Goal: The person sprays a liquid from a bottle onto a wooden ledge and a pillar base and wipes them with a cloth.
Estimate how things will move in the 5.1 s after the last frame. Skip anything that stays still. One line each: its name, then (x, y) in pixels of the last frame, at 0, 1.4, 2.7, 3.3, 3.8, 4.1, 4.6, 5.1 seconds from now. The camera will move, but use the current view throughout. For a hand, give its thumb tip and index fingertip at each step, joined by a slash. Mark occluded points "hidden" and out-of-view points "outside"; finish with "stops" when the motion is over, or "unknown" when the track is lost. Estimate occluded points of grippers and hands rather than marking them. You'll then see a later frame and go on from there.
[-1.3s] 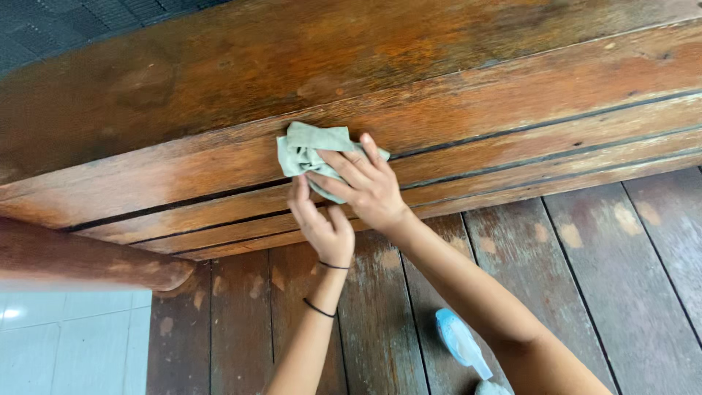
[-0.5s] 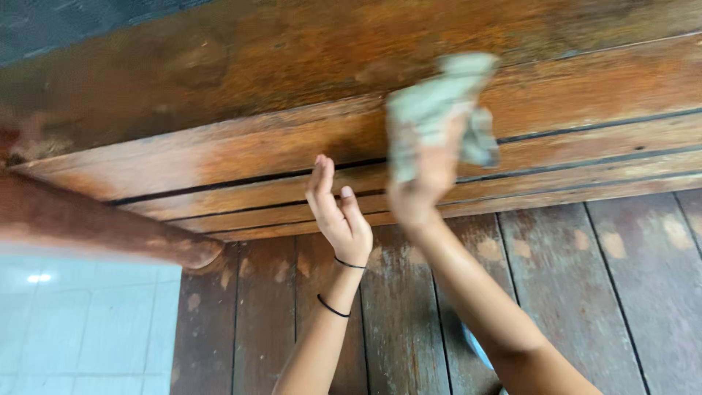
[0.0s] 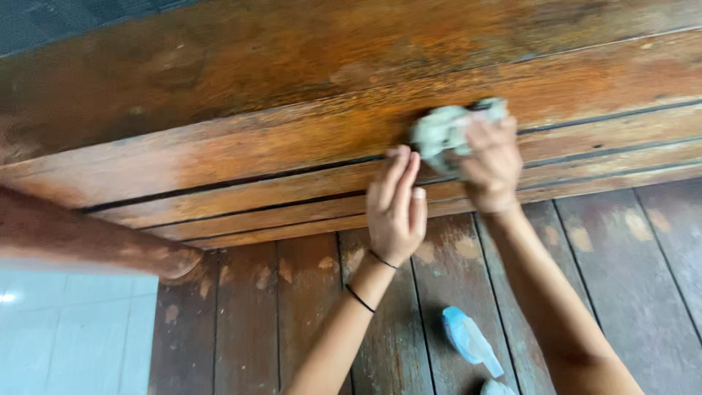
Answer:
pale green cloth: (452, 132) (503, 180) (492, 211) (399, 225) (497, 214) (616, 216) (510, 307) (510, 307)
blue spray bottle with white nozzle: (469, 340) (469, 340) (469, 340) (469, 340) (469, 340) (469, 340) (469, 340) (566, 358)
left hand: (412, 188)/(408, 158) (490, 216)/(482, 187) (432, 239)/(422, 225) (375, 241)/(375, 229) (442, 228)/(436, 218) (425, 253)/(424, 243) (434, 350)/(433, 325) (507, 311)/(507, 292)
right hand: (457, 157)/(455, 148) (488, 225)/(489, 197) (478, 216)/(522, 203) (395, 221)/(392, 217) (533, 203)/(525, 195) (598, 226)/(597, 214) outside/(451, 343) (557, 365)/(560, 324)

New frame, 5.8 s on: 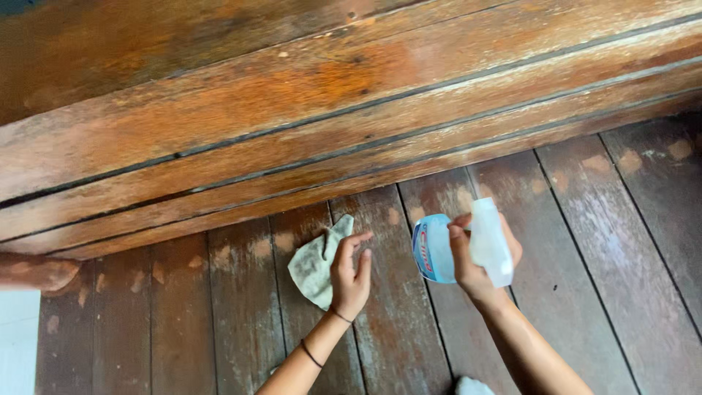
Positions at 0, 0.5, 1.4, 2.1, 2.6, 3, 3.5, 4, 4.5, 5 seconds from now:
pale green cloth: (318, 263) (318, 263) (361, 244) (427, 229) (421, 232) (421, 232) (421, 232) (421, 232) (421, 232) (427, 219)
blue spray bottle with white nozzle: (458, 247) (438, 260) (454, 284) (461, 302) (500, 278) (531, 270) (486, 285) (406, 291) (380, 315) (380, 315)
left hand: (367, 248)/(368, 236) (375, 283)/(370, 265) (373, 257)/(371, 253) (415, 263)/(407, 251) (413, 269)/(406, 257) (410, 268)/(404, 256) (401, 270)/(393, 257) (356, 266)/(349, 256) (379, 265)/(380, 237) (403, 241)/(405, 218)
right hand: (457, 227)/(461, 223) (429, 240)/(435, 243) (448, 260)/(452, 262) (453, 269)/(459, 270) (507, 258)/(511, 262) (540, 256)/(542, 258) (480, 275)/(480, 269) (396, 296)/(395, 283) (380, 353)/(360, 288) (420, 234)/(429, 209)

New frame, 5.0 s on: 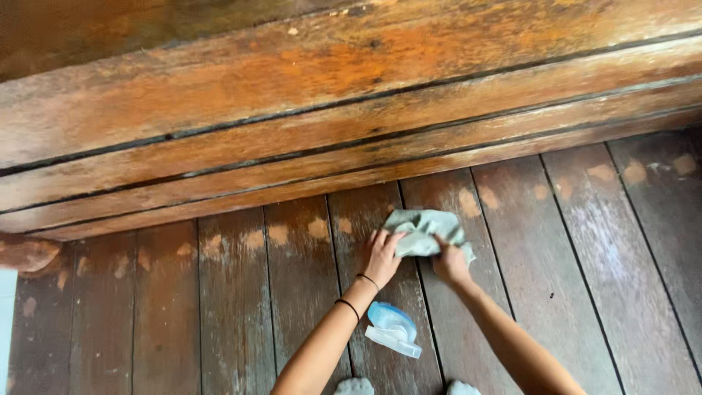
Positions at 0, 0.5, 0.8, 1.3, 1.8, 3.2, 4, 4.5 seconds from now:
pale green cloth: (428, 232) (553, 72) (499, 95) (307, 114) (336, 93) (337, 120) (337, 158) (486, 151)
left hand: (404, 253)/(408, 231) (481, 104)/(506, 60) (403, 125)/(412, 94) (259, 181)/(224, 166) (332, 146)/(317, 117) (289, 156)/(302, 134) (351, 205)/(349, 190) (441, 183)/(465, 165)
right hand: (423, 248)/(432, 223) (544, 71)/(585, 43) (445, 93)/(501, 60) (263, 163)/(249, 97) (328, 110)/(296, 83) (316, 148)/(311, 115) (356, 177)/(341, 168) (481, 173)/(474, 149)

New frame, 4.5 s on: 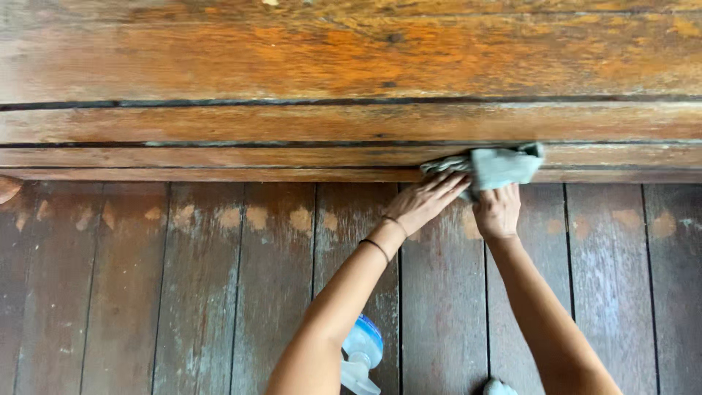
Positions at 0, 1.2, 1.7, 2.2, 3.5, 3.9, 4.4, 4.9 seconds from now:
pale green cloth: (491, 167) (230, 172) (306, 182) (443, 183) (514, 252) stops
blue spray bottle with white nozzle: (361, 351) (361, 351) (361, 351) (361, 351) (361, 351) (354, 317) (395, 311) (625, 282)
left hand: (434, 192)/(465, 178) (227, 202)/(238, 179) (322, 210)/(323, 199) (406, 210)/(419, 193) (396, 298)/(369, 283) (376, 324)/(355, 324) (394, 328)/(377, 309) (592, 292)/(604, 276)
right hand: (481, 190)/(478, 162) (294, 203)/(274, 179) (347, 208)/(333, 191) (454, 209)/(450, 189) (390, 305)/(366, 264) (362, 332)/(338, 296) (387, 305)/(378, 284) (642, 273)/(632, 261)

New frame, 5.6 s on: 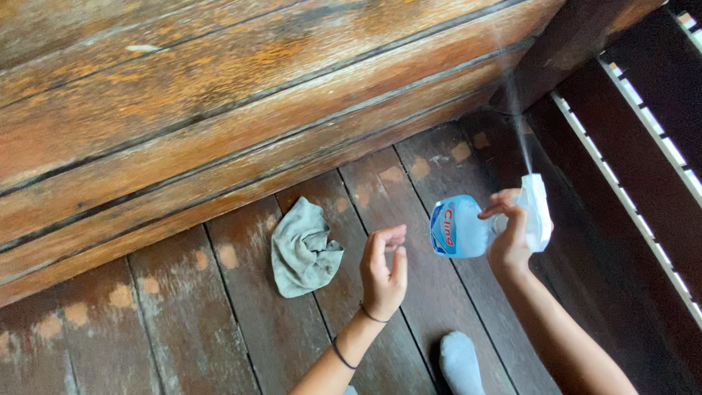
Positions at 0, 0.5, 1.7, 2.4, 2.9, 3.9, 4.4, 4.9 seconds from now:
pale green cloth: (304, 249) (304, 249) (304, 249) (304, 249) (284, 237) (258, 255) (316, 185) (458, 25)
blue spray bottle with white nozzle: (483, 224) (423, 242) (373, 280) (432, 244) (448, 239) (320, 312) (313, 302) (313, 302)
left hand: (398, 248)/(401, 232) (344, 264)/(341, 247) (311, 276)/(302, 261) (307, 274)/(297, 259) (301, 275)/(291, 258) (266, 258)/(254, 250) (302, 200)/(299, 170) (402, 106)/(404, 60)
right hand: (510, 205)/(501, 199) (434, 230)/(425, 233) (374, 272)/(372, 276) (441, 213)/(434, 218) (460, 212)/(451, 216) (311, 335)/(297, 292) (361, 182)/(335, 185) (468, 53)/(473, 38)

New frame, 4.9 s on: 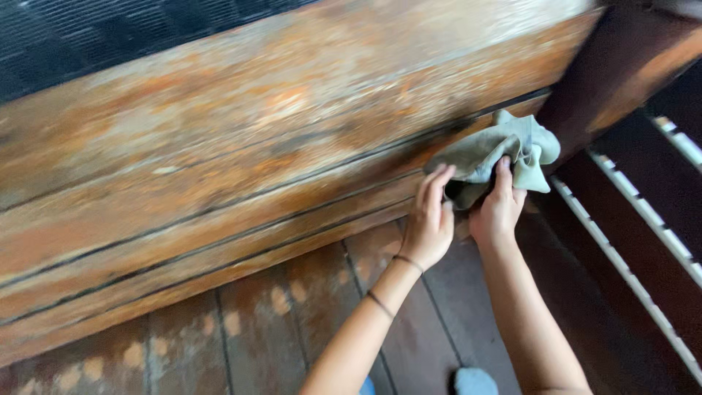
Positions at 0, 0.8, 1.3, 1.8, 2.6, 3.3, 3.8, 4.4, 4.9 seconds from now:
pale green cloth: (499, 156) (530, 77) (372, 124) (342, 162) (296, 151) (134, 241) (238, 206) (374, 167) (513, 130)
left hand: (446, 205)/(449, 170) (457, 141)/(474, 107) (346, 179)/(346, 158) (333, 194)/(327, 183) (256, 195)/(257, 190) (172, 268)/(128, 268) (257, 253)/(230, 235) (374, 209)/(366, 188) (487, 169)/(494, 152)
right hand: (505, 162)/(509, 147) (498, 94)/(493, 94) (354, 144)/(357, 125) (340, 169)/(334, 154) (253, 168)/(260, 143) (140, 265)/(121, 260) (246, 234)/(234, 229) (392, 192)/(377, 182) (495, 149)/(496, 133)

